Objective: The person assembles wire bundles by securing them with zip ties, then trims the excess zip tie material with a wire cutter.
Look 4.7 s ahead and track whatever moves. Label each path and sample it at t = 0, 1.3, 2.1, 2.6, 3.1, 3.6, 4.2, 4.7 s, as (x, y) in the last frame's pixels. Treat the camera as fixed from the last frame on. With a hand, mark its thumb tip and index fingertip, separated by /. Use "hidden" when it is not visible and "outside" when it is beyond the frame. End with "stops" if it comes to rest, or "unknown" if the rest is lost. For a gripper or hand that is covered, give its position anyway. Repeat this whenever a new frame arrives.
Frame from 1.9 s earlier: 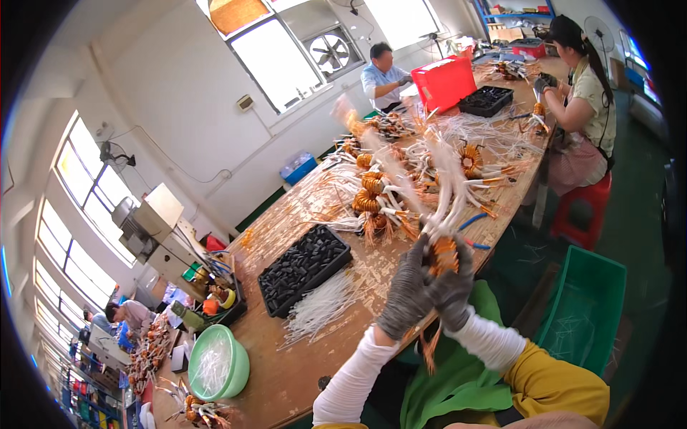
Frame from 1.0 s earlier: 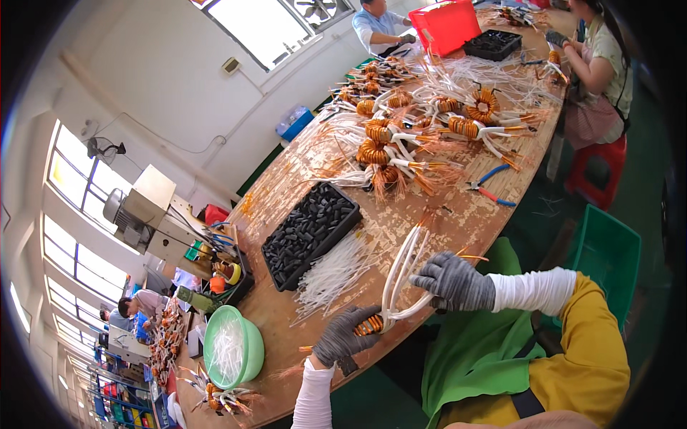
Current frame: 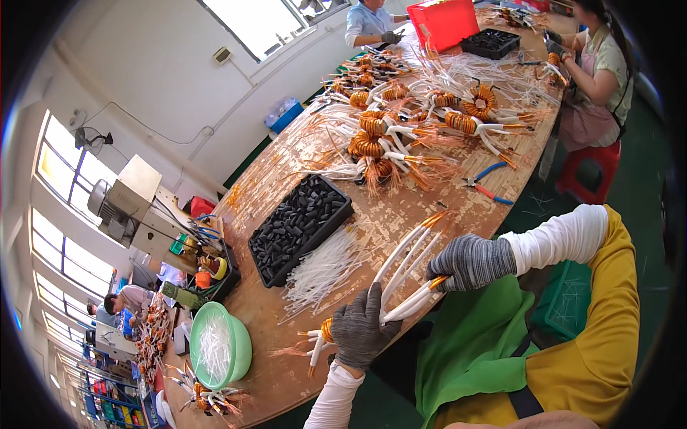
copper coil with white-sleeved wire leads: (341, 328) (367, 348) (365, 349) (365, 350) (367, 349) (353, 347) (355, 345) (361, 341)
left hand: (402, 318)/(378, 285) (399, 328)/(399, 323) (394, 323)/(390, 320) (402, 333)/(395, 328) (398, 325)/(394, 320) (371, 303)/(371, 310) (367, 307)/(366, 310) (374, 293)/(367, 305)
right hand: (442, 290)/(440, 280) (442, 283)/(448, 266) (406, 287)/(403, 281) (413, 307)/(412, 299) (441, 249)/(446, 232) (504, 302)/(504, 300) (427, 247)/(415, 260) (504, 177)/(501, 185)

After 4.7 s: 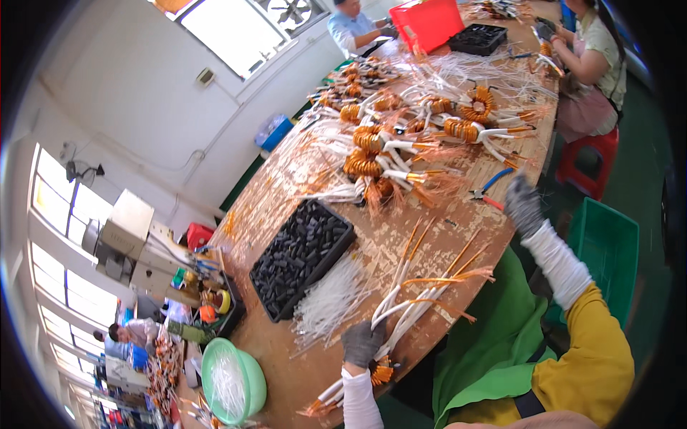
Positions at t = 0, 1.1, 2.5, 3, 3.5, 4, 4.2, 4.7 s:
copper coil with white-sleeved wire leads: (379, 368) (378, 355) (364, 355) stops
left hand: (388, 318)/(381, 331) (350, 290)/(365, 293) (392, 293)/(398, 296) (369, 292)/(383, 294) (377, 291)/(386, 297) (375, 294)/(381, 298) (375, 290)/(385, 296) (377, 293)/(390, 300)
right hand: (515, 185)/(512, 192) (370, 282)/(372, 266) (358, 229)/(372, 253) (428, 150)/(428, 160) (404, 183)/(403, 176) (425, 304)/(415, 283) (415, 316)/(418, 300) (432, 318)/(434, 307)

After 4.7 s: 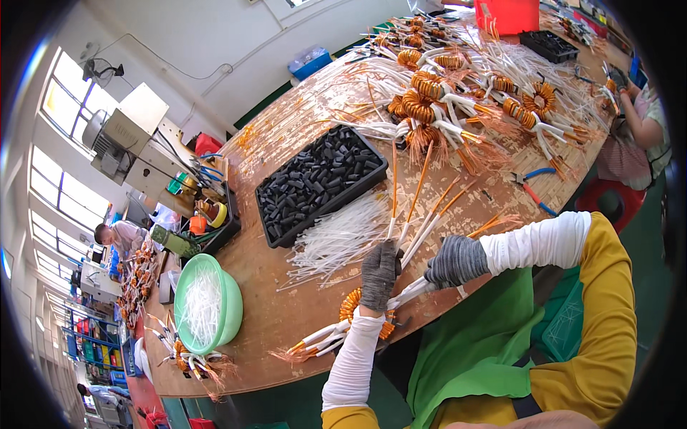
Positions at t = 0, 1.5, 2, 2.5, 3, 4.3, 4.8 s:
copper coil with white-sleeved wire leads: (359, 310) (362, 311) (360, 308) (376, 320) (361, 312) (372, 312) (372, 310)
left hand: (391, 243)/(401, 255) (384, 249)/(393, 262) (404, 248)/(409, 254) (353, 255)/(365, 243) (405, 270)/(399, 272) (426, 281)/(413, 274) (424, 281)/(412, 275)
right hand: (439, 287)/(444, 276) (426, 290)/(428, 280) (565, 208)/(568, 205) (394, 276)/(389, 264) (466, 209)/(471, 195) (313, 203)/(308, 193) (308, 139)/(311, 152)

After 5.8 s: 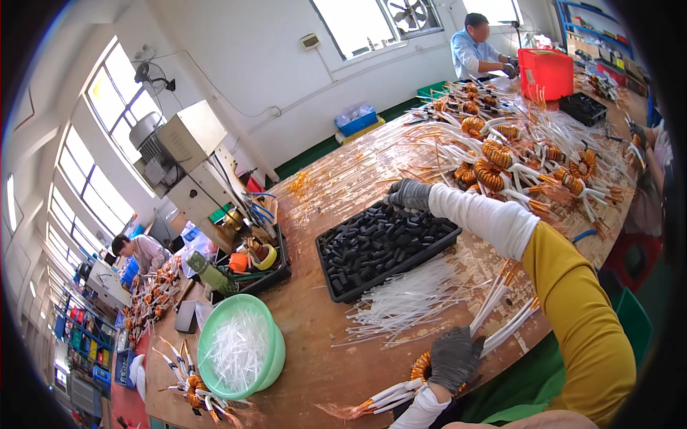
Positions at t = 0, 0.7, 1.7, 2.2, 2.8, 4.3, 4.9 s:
short black sleeve: hidden (519, 193) (534, 204) (534, 206) (480, 316) hidden hidden
short black sleeve: hidden hidden hidden hidden (536, 227) (476, 322) hidden
short black sleeve: hidden hidden hidden hidden hidden (497, 274) (473, 308)
left hand: (484, 338)/(471, 334) (492, 311)/(479, 296) (480, 296)/(480, 296) (484, 297)/(483, 296) (483, 298)/(483, 297) (476, 294)/(482, 297) (466, 292)/(474, 300)
right hand: (384, 198)/(391, 206) (537, 192)/(530, 192) (547, 200)/(542, 218) (547, 204)/(542, 219) (540, 220)/(536, 228) (506, 275)/(499, 281) (481, 311)/(476, 310)

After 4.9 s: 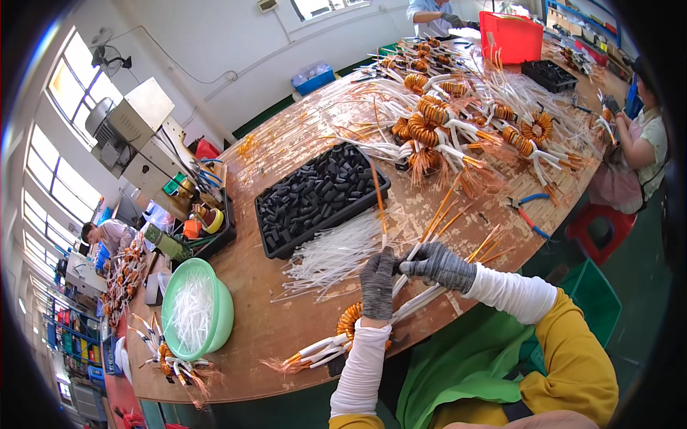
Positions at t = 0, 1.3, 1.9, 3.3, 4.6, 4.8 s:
right hand: (405, 269)/(403, 268) (422, 151)/(412, 148) (415, 146)/(408, 142) (406, 153)/(407, 147) (409, 153)/(416, 163) (410, 153)/(409, 162)

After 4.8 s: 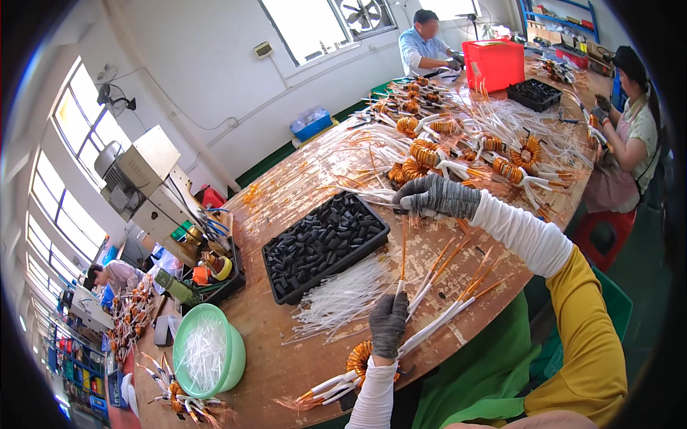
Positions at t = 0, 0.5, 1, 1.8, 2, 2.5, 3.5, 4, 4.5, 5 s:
short black sleeve: (400, 209) (397, 271) (399, 280) (390, 309) (387, 317) stops
short black sleeve: hidden hidden hidden hidden hidden hidden (517, 267) (507, 247) stops
left hand: (403, 296)/(405, 304) (401, 296)/(405, 302) (397, 300)/(399, 295) (394, 320)/(394, 316) (393, 327)/(391, 326) (392, 328)/(390, 327) (443, 312)/(442, 318) stops
right hand: (404, 200)/(405, 208) (396, 264)/(401, 267) (397, 276)/(404, 276) (388, 308)/(396, 307) (387, 316)/(397, 314) (384, 318)/(395, 316) (526, 255)/(517, 259) (516, 240)/(509, 249) (514, 233)/(508, 249) (510, 235)/(505, 251)

